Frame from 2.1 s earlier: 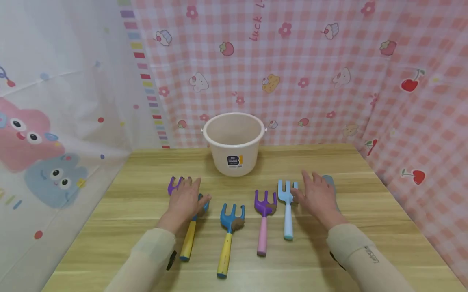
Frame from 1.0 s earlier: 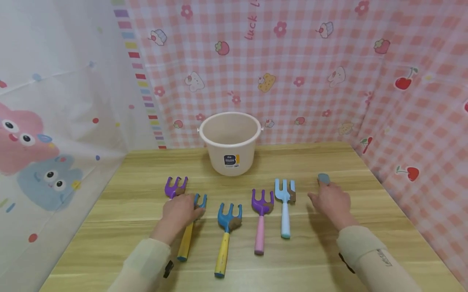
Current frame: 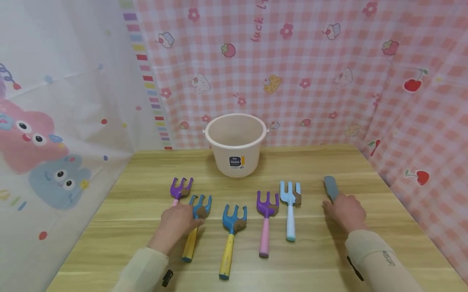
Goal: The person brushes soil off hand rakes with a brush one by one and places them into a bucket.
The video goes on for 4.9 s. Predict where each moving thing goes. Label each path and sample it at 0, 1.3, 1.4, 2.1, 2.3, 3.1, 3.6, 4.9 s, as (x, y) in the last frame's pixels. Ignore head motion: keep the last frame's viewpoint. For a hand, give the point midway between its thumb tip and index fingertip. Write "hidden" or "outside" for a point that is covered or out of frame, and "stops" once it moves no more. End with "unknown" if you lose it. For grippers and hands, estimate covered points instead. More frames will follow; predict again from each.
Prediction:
blue hand rake with yellow handle: (197, 217) (197, 217) (197, 217) (197, 217) (197, 217) (194, 221) (194, 219) (210, 204)
gray-blue brush: (334, 195) (335, 197) (335, 197) (335, 194) (334, 194) (325, 194) (318, 192) (274, 192)
left hand: (198, 216) (196, 226) (196, 226) (197, 228) (197, 228) (195, 226) (193, 221) (210, 210)
right hand: (327, 198) (331, 207) (331, 207) (335, 205) (332, 205) (323, 203) (316, 201) (282, 195)

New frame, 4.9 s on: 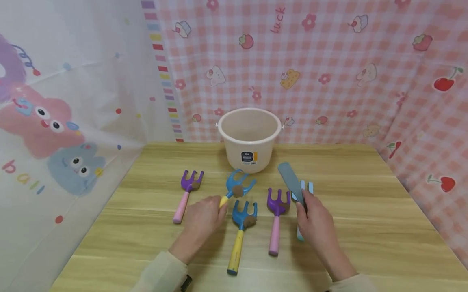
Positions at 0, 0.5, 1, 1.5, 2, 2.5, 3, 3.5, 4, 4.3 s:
blue hand rake with yellow handle: (224, 200) (235, 204) (238, 208) stops
gray-blue brush: (298, 192) (274, 203) (273, 205) (270, 208) (272, 205) (271, 203) (273, 207) (276, 203) (272, 208) (274, 205)
left hand: (221, 205) (232, 209) (233, 214) stops
right hand: (295, 194) (271, 201) (269, 202) (266, 206) (269, 202) stops

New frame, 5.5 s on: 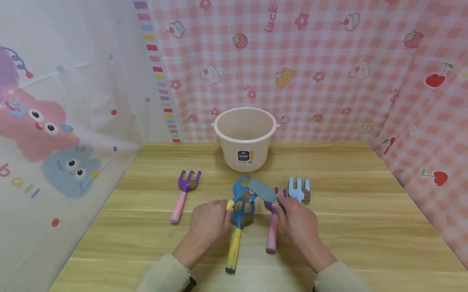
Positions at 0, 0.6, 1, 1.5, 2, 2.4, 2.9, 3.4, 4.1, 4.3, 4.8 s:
blue hand rake with yellow handle: (230, 204) (228, 197) (226, 193) (229, 196) stops
gray-blue brush: (274, 200) (275, 188) (276, 190) (264, 197) (269, 192) (268, 190) (272, 191) (265, 196) (264, 195) (264, 198) (271, 192)
left hand: (227, 210) (225, 202) (222, 199) (226, 202) stops
right hand: (272, 197) (271, 189) (272, 191) (262, 195) (265, 190) (264, 189) (267, 194) (262, 194) (262, 193) (261, 196) (266, 190)

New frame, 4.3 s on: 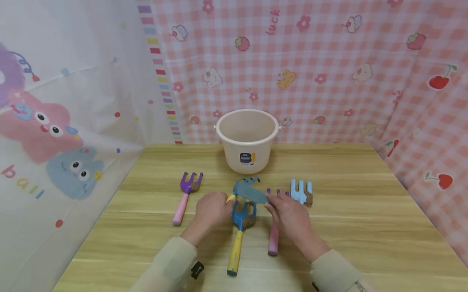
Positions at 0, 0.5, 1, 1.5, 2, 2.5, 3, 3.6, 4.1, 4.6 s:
gray-blue brush: (265, 200) (273, 194) (271, 193) (280, 186) (268, 192) (268, 196) (266, 198) (268, 195) (270, 196) (266, 201)
right hand: (263, 198) (268, 193) (269, 192) (275, 186) (265, 191) (266, 194) (262, 196) stops

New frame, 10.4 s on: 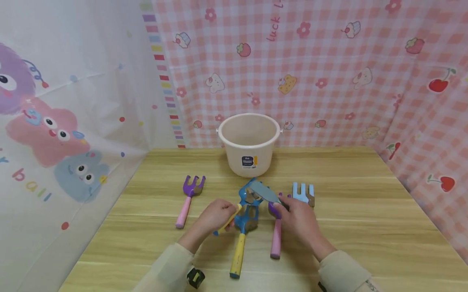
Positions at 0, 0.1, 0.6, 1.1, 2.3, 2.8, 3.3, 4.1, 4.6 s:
blue hand rake with yellow handle: (238, 207) (239, 206) (240, 207) (238, 207) (235, 204) (232, 203) (233, 194) (221, 145) (240, 134)
gray-blue brush: (276, 200) (272, 200) (272, 201) (275, 194) (262, 194) (277, 189) (277, 192) (290, 184) (293, 187)
left hand: (235, 211) (235, 210) (237, 210) (235, 210) (233, 206) (230, 206) (232, 197) (222, 153) (235, 141)
right hand: (272, 198) (268, 199) (268, 199) (271, 194) (261, 191) (269, 190) (272, 190) (285, 188) (288, 186)

